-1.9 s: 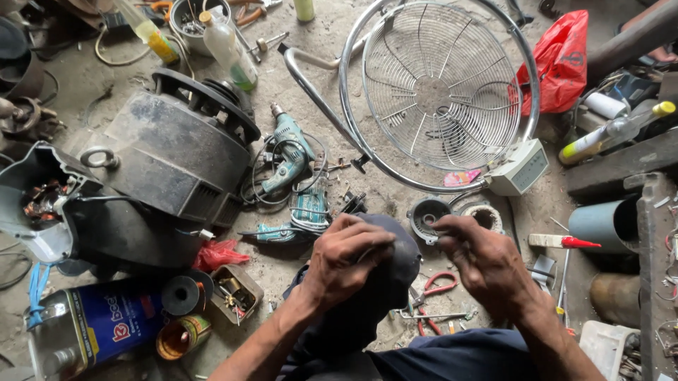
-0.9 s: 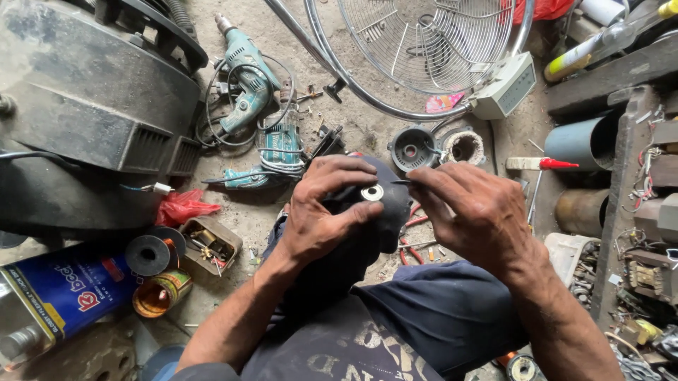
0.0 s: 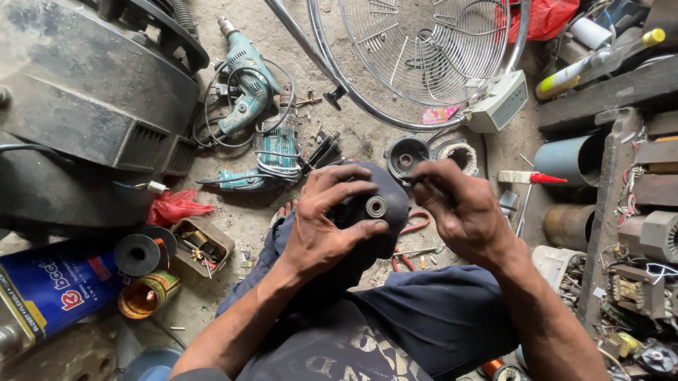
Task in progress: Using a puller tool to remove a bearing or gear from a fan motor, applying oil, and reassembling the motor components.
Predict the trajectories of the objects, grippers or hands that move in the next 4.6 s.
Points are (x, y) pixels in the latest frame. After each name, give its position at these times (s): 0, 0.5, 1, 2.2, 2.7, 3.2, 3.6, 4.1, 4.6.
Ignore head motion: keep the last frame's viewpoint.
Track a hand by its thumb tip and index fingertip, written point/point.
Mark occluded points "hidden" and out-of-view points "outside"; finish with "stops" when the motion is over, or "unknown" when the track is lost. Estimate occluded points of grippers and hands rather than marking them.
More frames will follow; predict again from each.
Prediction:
small steel ball bearing: (376, 206) (377, 207) (377, 204) (355, 200) stops
thin dark metal blade: (408, 181) (392, 200) (390, 198) hidden hidden hidden hidden hidden hidden
left hand: (387, 227)/(376, 184) (389, 224)/(378, 191) (388, 222)/(377, 190) (352, 210)/(354, 197) (350, 211)/(352, 199) stops
right hand: (412, 192)/(405, 173) (408, 203)/(405, 200) (414, 208)/(407, 201) (394, 229)/(397, 226) (365, 213)/(369, 217) (368, 220)/(369, 220) (364, 221)/(365, 220) (362, 222)/(365, 222) (360, 213)/(364, 222)

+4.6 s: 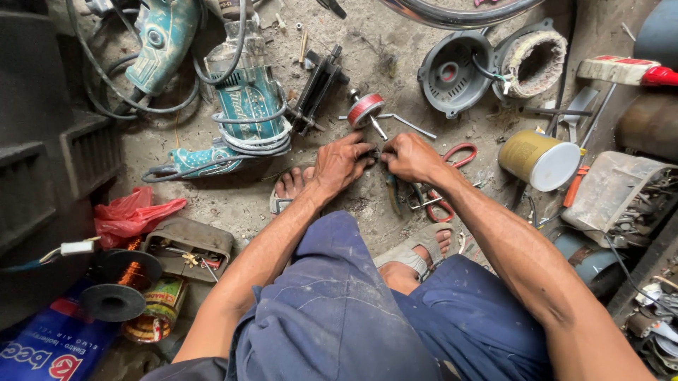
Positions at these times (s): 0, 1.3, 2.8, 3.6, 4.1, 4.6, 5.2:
small steel ball bearing: (374, 153) (366, 157) (367, 153) (364, 153) (368, 154) (362, 154) (360, 151)
left hand: (371, 162)/(373, 151) (368, 161)/(366, 148) (365, 163)/(363, 148) (364, 162)/(359, 151) (362, 161)/(359, 152) (359, 161)/(360, 151) (360, 157)/(354, 158)
right hand: (384, 164)/(390, 173) (380, 163)/(383, 174) (378, 163)/(385, 167) (374, 172)/(380, 167) (377, 162)/(383, 166) (375, 178)/(379, 170) (374, 169)/(379, 164)

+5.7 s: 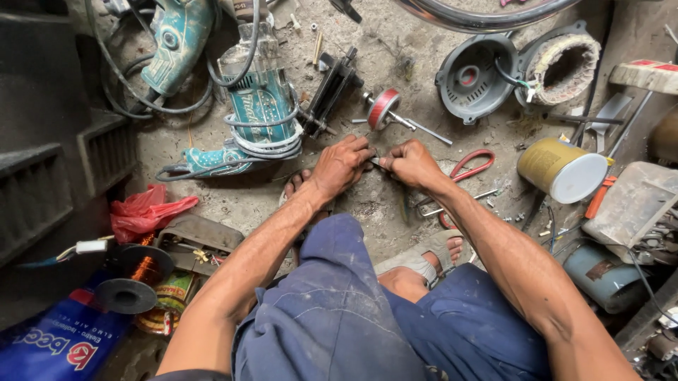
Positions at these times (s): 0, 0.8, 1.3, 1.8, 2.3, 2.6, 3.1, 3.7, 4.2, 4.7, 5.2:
thin dark metal blade: hidden hidden hidden hidden hidden (378, 157) hidden hidden hidden (411, 143) (429, 131)
left hand: (370, 164)/(364, 164) (371, 168)/(372, 157) (369, 166)/(363, 159) (369, 165)/(363, 160) (369, 168)/(369, 156) (368, 167)/(370, 152) (367, 165)/(370, 150) (368, 163)/(365, 160) (369, 167)/(371, 155) (371, 164)/(372, 150) (365, 161)/(368, 156)
right hand: (383, 166)/(387, 176) (385, 176)/(391, 174) (383, 178)/(385, 165) (382, 175)/(389, 170) (386, 163)/(390, 167) (391, 166)/(395, 167) (389, 170)/(390, 167) (379, 161)/(392, 168) (381, 162)/(381, 171) (411, 154)/(413, 154) (383, 165)/(381, 149)

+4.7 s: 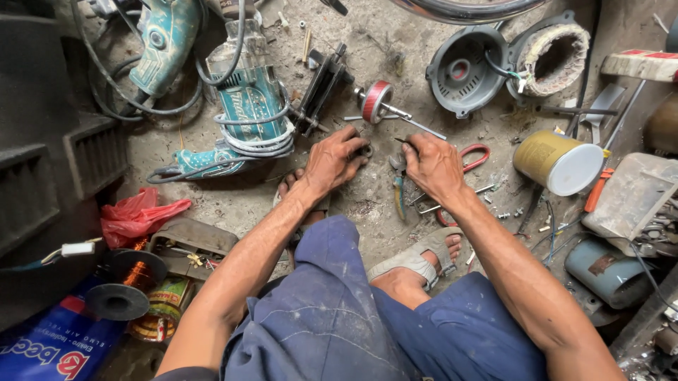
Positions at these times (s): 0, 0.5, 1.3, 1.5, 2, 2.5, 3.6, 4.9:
small steel ball bearing: (367, 149) (369, 154) (359, 159) (350, 155) (356, 166) (365, 169) (440, 129) (502, 181)
thin dark metal blade: (404, 142) (421, 129) (424, 127) (421, 127) (426, 125) (424, 132) stops
oil bottle with red nozzle: (642, 65) (642, 65) (642, 65) (642, 65) (642, 65) (642, 65) (631, 58) (618, 209)
left hand: (364, 164)/(365, 149) (359, 161)/(362, 155) (361, 170)/(365, 154) (355, 167)/(354, 144) (348, 169)/(363, 159) (361, 171)/(370, 159) (452, 151)/(453, 108) (516, 209)/(521, 150)
right hand: (404, 153)/(406, 152) (376, 164)/(374, 148) (397, 154)/(393, 144) (389, 160)/(385, 153) (382, 157)/(381, 152) (481, 217)/(474, 211) (611, 71)/(657, 36) (625, 221)/(608, 203)

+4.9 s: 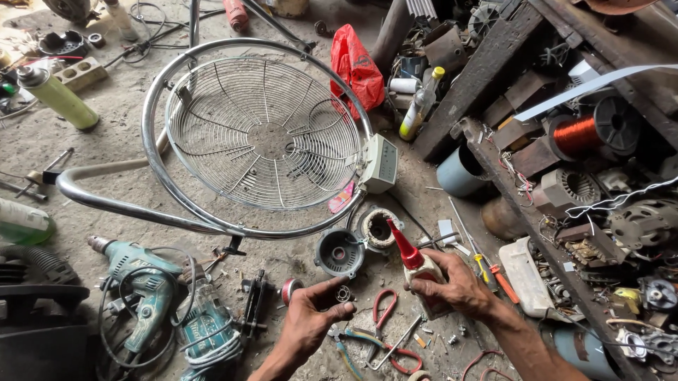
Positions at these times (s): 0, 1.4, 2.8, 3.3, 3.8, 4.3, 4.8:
small steel ball bearing: (343, 294) (345, 291) (388, 232) (396, 228) (413, 201) (417, 226) (405, 252)
oil bottle with red nozzle: (424, 279) (431, 275) (512, 247) (498, 244) (513, 246) (521, 260) (478, 245)
left hand: (356, 306)/(348, 274) (359, 307)/(348, 281) (399, 261)/(388, 223) (411, 259)/(401, 217) (423, 220)/(424, 194) (434, 250)/(425, 214) (412, 284)/(413, 248)
right hand: (411, 282)/(417, 279) (417, 299)/(423, 264) (493, 283)/(511, 229) (479, 275)/(500, 228) (489, 270)/(513, 228) (490, 284)/(515, 241) (474, 261)/(488, 229)

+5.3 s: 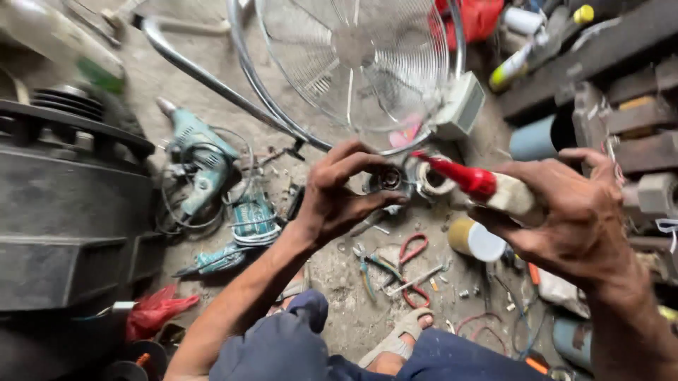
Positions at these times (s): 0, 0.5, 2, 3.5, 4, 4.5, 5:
small steel ball bearing: (390, 178) (397, 193) (395, 192) (302, 194) (242, 214) (203, 203) (208, 190)
oil bottle with red nozzle: (506, 194) (486, 221) (493, 217) (385, 80) outside outside outside
left hand: (403, 202)/(392, 169) (413, 215)/(395, 184) (411, 214)/(392, 185) (320, 210)/(305, 176) (263, 232)/(241, 199) (225, 216)/(198, 186) (231, 201)/(204, 176)
right hand: (478, 223)/(494, 182) (477, 242)/(487, 200) (493, 239)/(493, 195) (369, 106)/(379, 78) outside outside outside

